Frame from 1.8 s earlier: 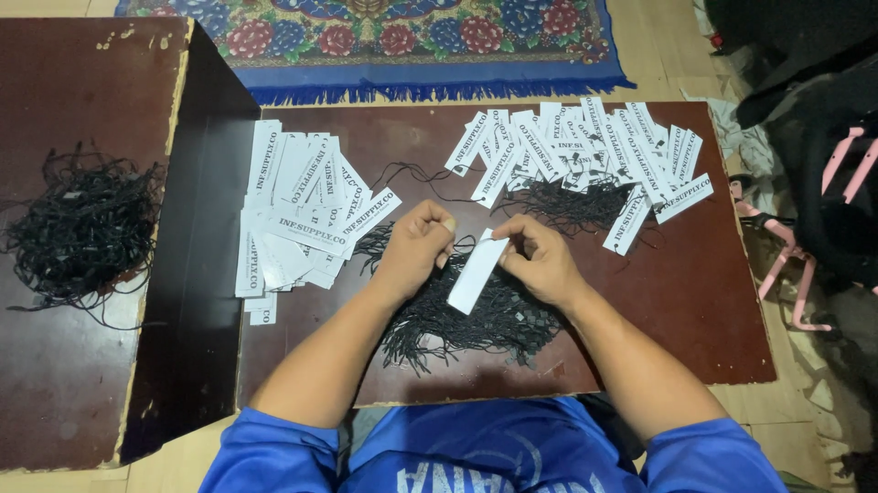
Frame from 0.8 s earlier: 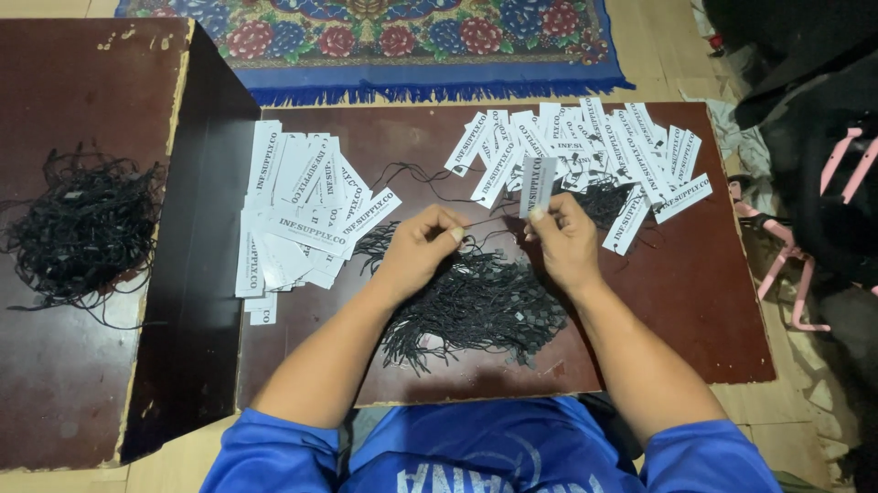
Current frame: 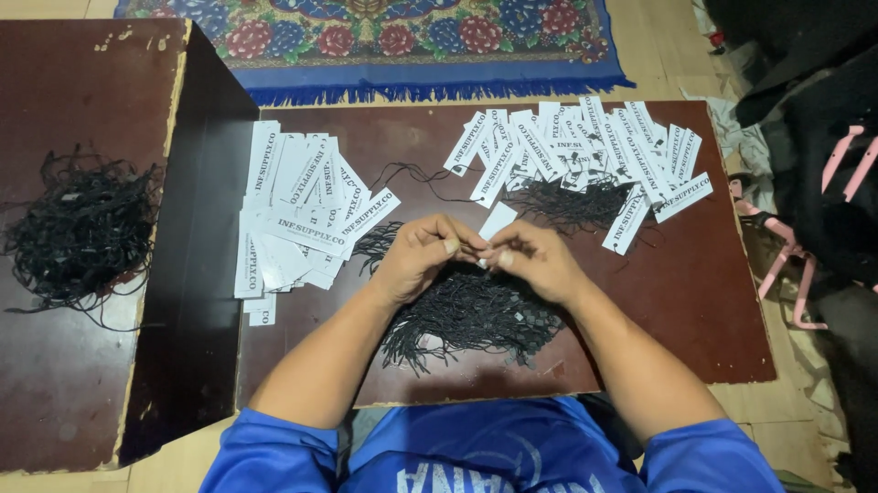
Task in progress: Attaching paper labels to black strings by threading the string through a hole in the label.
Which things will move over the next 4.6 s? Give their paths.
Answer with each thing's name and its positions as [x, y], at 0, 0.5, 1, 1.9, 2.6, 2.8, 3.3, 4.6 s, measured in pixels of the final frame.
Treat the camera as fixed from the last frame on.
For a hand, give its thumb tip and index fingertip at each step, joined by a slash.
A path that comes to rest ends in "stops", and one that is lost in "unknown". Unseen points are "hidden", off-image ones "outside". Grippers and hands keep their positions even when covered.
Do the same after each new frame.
white paper label: [495, 225] [494, 226] [492, 227] [489, 226] [507, 222] [508, 191] [571, 150] [674, 194]
black string: [483, 255] [500, 260] [496, 271] [503, 273] [514, 256] [505, 239] [529, 224] hidden
left hand: [463, 242]/[458, 250] [486, 276]/[479, 280] [488, 291]/[483, 297] [492, 297]/[483, 302] [488, 275]/[484, 284] [470, 243]/[472, 251] [471, 239]/[473, 242] [448, 226]/[451, 218]
right hand: [497, 257]/[489, 243] [520, 253]/[489, 232] [514, 267]/[482, 245] [525, 263]/[481, 245] [535, 216]/[529, 204] [533, 216]/[537, 196] [590, 186]/[599, 171] [524, 226]/[522, 227]

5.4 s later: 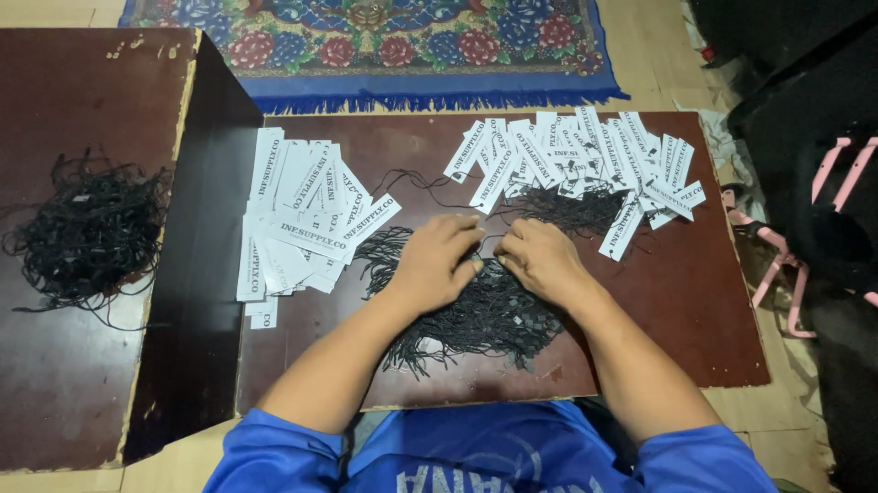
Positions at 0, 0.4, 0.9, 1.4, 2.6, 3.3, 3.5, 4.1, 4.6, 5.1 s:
black string: hidden hidden [485, 258] [491, 245] [489, 245] [492, 238] [492, 234] [484, 222] [508, 248] [487, 262]
left hand: [480, 260]/[482, 235] [487, 283]/[492, 253] [487, 271]/[488, 253] [473, 249]/[471, 250] [480, 255]/[478, 254] [477, 249]/[477, 247] [465, 236]/[461, 238] [435, 216]/[439, 218] [431, 211]/[433, 230] [483, 259]/[476, 265]
right hand: [502, 259]/[508, 257] [502, 264]/[511, 261] [493, 257]/[492, 257] [510, 246]/[506, 245] [503, 245]/[496, 254] [517, 239]/[517, 253] [533, 234]/[529, 249] [544, 232]/[543, 247] [515, 255]/[522, 267] [488, 269]/[485, 262]

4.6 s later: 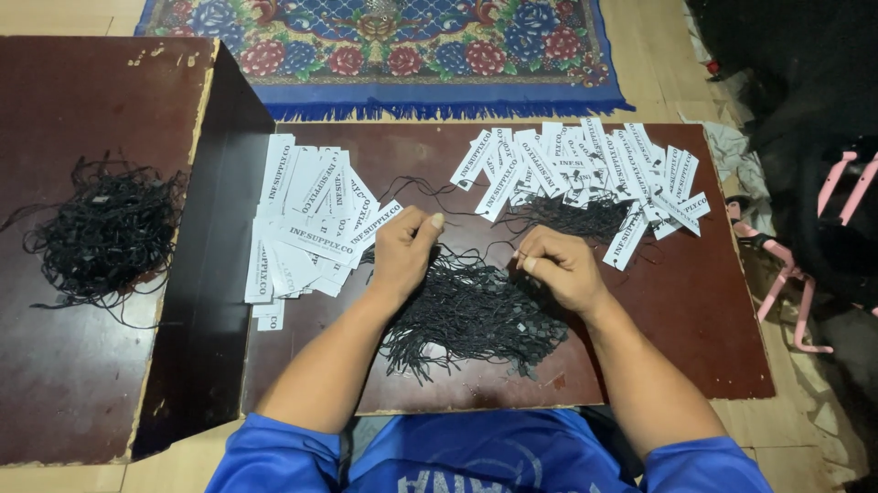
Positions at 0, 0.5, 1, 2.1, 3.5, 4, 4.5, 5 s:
white paper label: [375, 229] [375, 229] [375, 229] [372, 211] [319, 162] [372, 181] [484, 260] [494, 266]
black string: [513, 255] [492, 268] [494, 273] [486, 271] [489, 269] [489, 269] [497, 264] [498, 261]
left hand: [437, 218]/[439, 236] [488, 266]/[481, 271] [493, 272]/[476, 286] [380, 215]/[366, 208] [319, 182]/[309, 189] [374, 202]/[365, 203] [480, 277]/[496, 235] [489, 291]/[500, 243]
right hand: [520, 262]/[526, 274] [493, 276]/[490, 269] [486, 277]/[487, 278] [491, 270]/[491, 273] [492, 269]/[495, 272] [492, 267]/[495, 271] [501, 260]/[502, 266] [497, 256]/[500, 265]

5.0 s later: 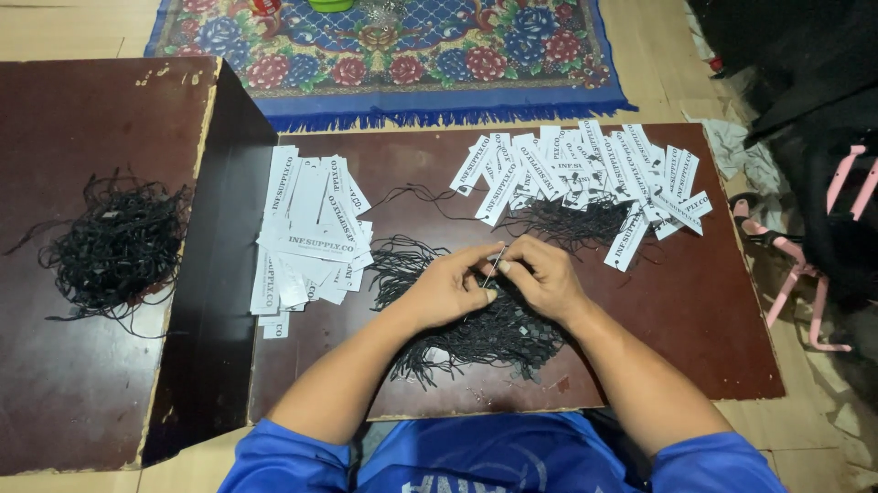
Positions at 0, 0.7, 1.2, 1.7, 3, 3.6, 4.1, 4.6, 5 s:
white paper label: [492, 270] [481, 279] [484, 287] [483, 285] [480, 288] stops
left hand: [490, 295]/[500, 247] [490, 276]/[497, 243] [496, 285]/[503, 251] [494, 279]/[498, 249] stops

